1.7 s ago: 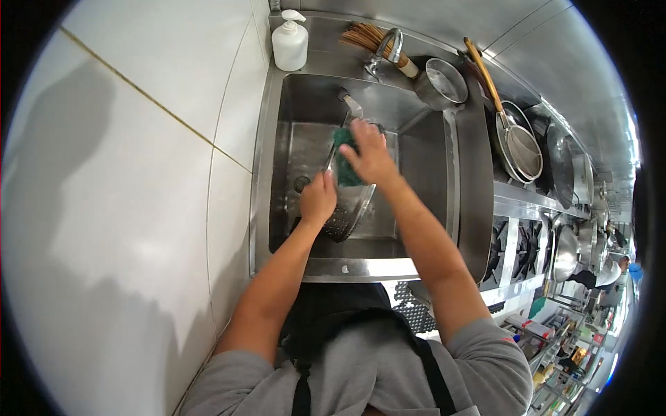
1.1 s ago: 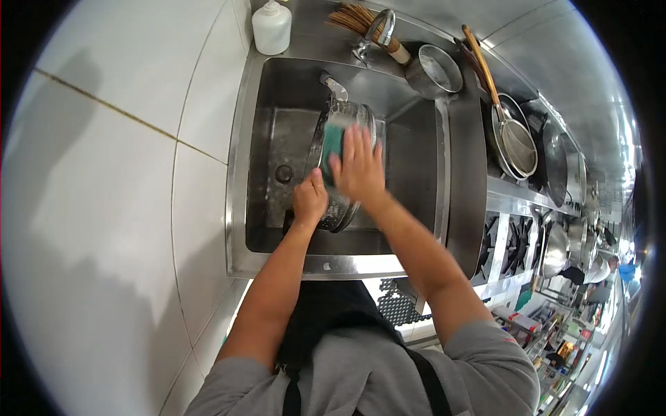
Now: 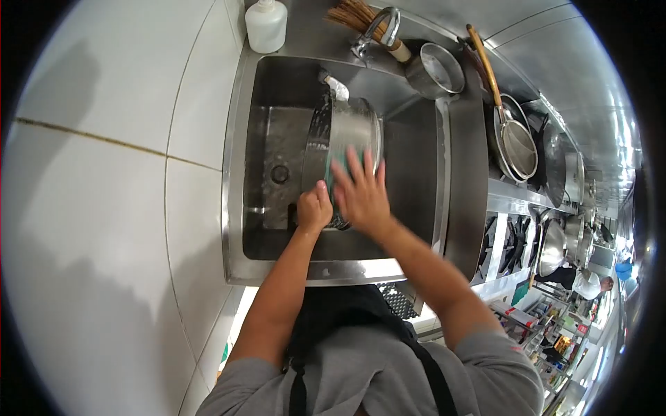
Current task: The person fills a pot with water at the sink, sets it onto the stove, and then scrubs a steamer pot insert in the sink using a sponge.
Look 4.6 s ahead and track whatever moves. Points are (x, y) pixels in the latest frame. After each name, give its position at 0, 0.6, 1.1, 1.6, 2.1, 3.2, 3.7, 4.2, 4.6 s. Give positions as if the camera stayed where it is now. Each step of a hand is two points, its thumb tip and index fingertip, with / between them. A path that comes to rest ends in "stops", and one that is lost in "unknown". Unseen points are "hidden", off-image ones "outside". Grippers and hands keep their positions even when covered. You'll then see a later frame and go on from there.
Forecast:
stainless steel steamer pot insert: (342, 156) (347, 149) (341, 153) (337, 144) (334, 147) (361, 161) (377, 169) (370, 181) (349, 169)
green scouring sponge: (341, 175) (358, 164) (349, 96) (351, 132) (356, 195) (430, 63) (418, 124) (407, 146) (380, 174)
left hand: (325, 181)/(327, 195) (331, 143)/(325, 157) (326, 114)/(316, 130) (321, 104)/(314, 121) (315, 102)/(308, 119) (349, 190)/(343, 195) (364, 172)/(357, 132) (375, 122)/(364, 99) (345, 101)/(333, 87)
right hand: (338, 190)/(335, 163) (367, 169)/(378, 147) (362, 99)/(353, 102) (369, 127)/(360, 123) (369, 186)/(363, 177) (431, 66)/(432, 62) (430, 124)/(429, 123) (420, 151)/(414, 152) (368, 201)/(376, 178)

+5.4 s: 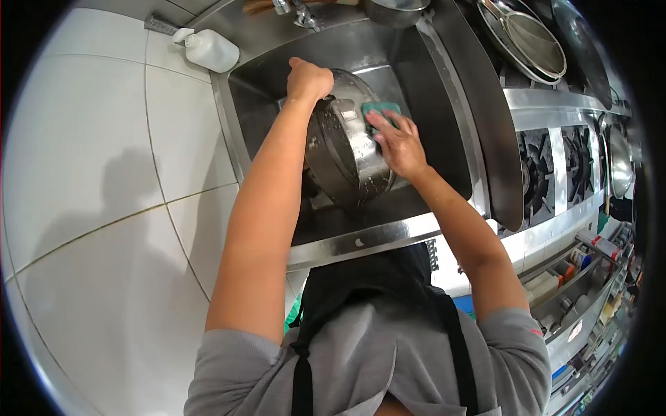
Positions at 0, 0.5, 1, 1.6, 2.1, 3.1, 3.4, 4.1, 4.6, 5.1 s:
stainless steel steamer pot insert: (349, 140) (344, 138) (343, 141) (340, 141) (345, 145) (340, 146) (339, 146) (329, 151) stops
green scouring sponge: (381, 114) (360, 125) (376, 117) (369, 128) (372, 118) (336, 116) (338, 109) (291, 98) (310, 101) (304, 108)
left hand: (322, 76)/(298, 69) (315, 76)/(292, 71) (311, 80)/(290, 75) (305, 82)/(292, 76) (296, 84)/(298, 77) (288, 88)/(286, 83) (283, 90)/(283, 91) (273, 91)/(274, 83) (266, 86)/(272, 88) (278, 85)/(281, 80)
right hand: (376, 136)/(370, 116) (349, 143)/(344, 130) (363, 132)/(360, 113) (358, 150)/(353, 126) (357, 142)/(351, 124) (338, 115)/(349, 111) (333, 113)/(336, 106) (282, 108)/(293, 96) (300, 105)/(309, 96) (307, 106)/(314, 98)

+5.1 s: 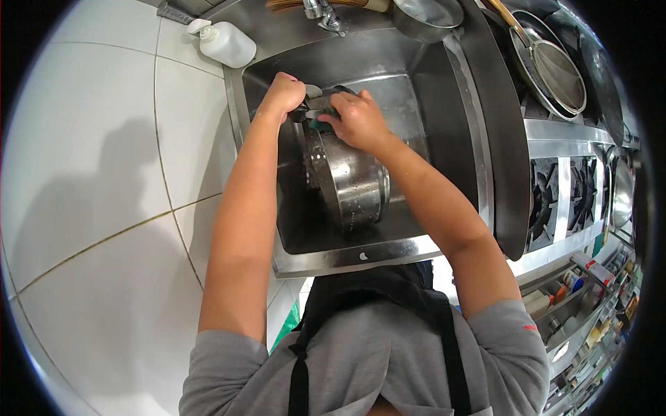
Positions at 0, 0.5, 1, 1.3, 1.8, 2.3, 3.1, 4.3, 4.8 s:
stainless steel steamer pot insert: (346, 161) (345, 162) (363, 158) (370, 145) (355, 126) (352, 123) (350, 131) stops
green scouring sponge: (324, 120) (333, 113) (428, 122) (387, 144) (361, 129) (372, 140) (371, 121) (377, 137) (372, 142)
left hand: (297, 91)/(300, 85) (297, 88)/(298, 89) (334, 97)/(328, 83) (348, 129)/(350, 108) (343, 94)/(338, 77) (362, 86)/(343, 72) (367, 83)/(345, 70) (364, 86)/(344, 73) (362, 86)/(343, 73)
right hand: (326, 119)/(335, 111) (328, 122)/(340, 105) (421, 108)/(433, 113) (396, 175)/(382, 151) (365, 163)/(349, 137) (372, 168)/(360, 142) (359, 141)/(358, 113) (367, 157)/(368, 129) (363, 168)/(354, 140)

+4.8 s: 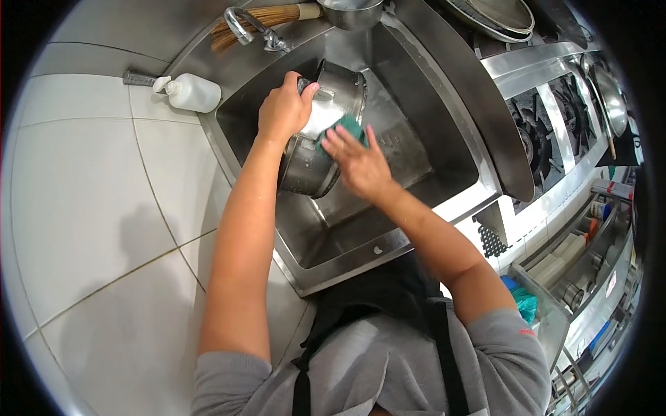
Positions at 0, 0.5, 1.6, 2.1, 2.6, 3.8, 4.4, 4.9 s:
stainless steel steamer pot insert: (322, 129) (311, 143) (291, 160) (283, 168) (280, 168) (284, 162) (284, 156) (283, 155)
green scouring sponge: (344, 134) outside outside (284, 211) (291, 212) (238, 119) hidden hidden
left hand: (315, 86)/(296, 82) (293, 168)/(275, 161) (282, 220)/(294, 225) (277, 226)/(282, 223) (279, 219)/(284, 218) (292, 219)/(296, 219) stops
right hand: (346, 162)/(327, 138) outside outside (305, 216)/(281, 208) (292, 213)/(280, 198) (243, 127)/(244, 113) (224, 138)/(242, 110) (227, 147)/(243, 118)

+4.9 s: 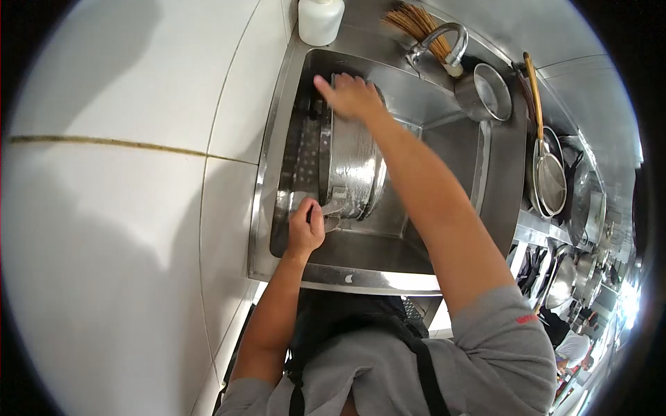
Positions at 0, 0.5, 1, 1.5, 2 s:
green scouring sponge: hidden (358, 99) (373, 161) (372, 175) (366, 92)
left hand: (317, 205)/(318, 209) (322, 204)/(322, 208) (316, 201)/(319, 208) (314, 202)/(316, 210) (303, 201)/(307, 213)
right hand: (315, 94)/(340, 83) (323, 125)/(345, 94) (354, 175)/(367, 146) (358, 189)/(373, 164) (375, 90)/(374, 83)

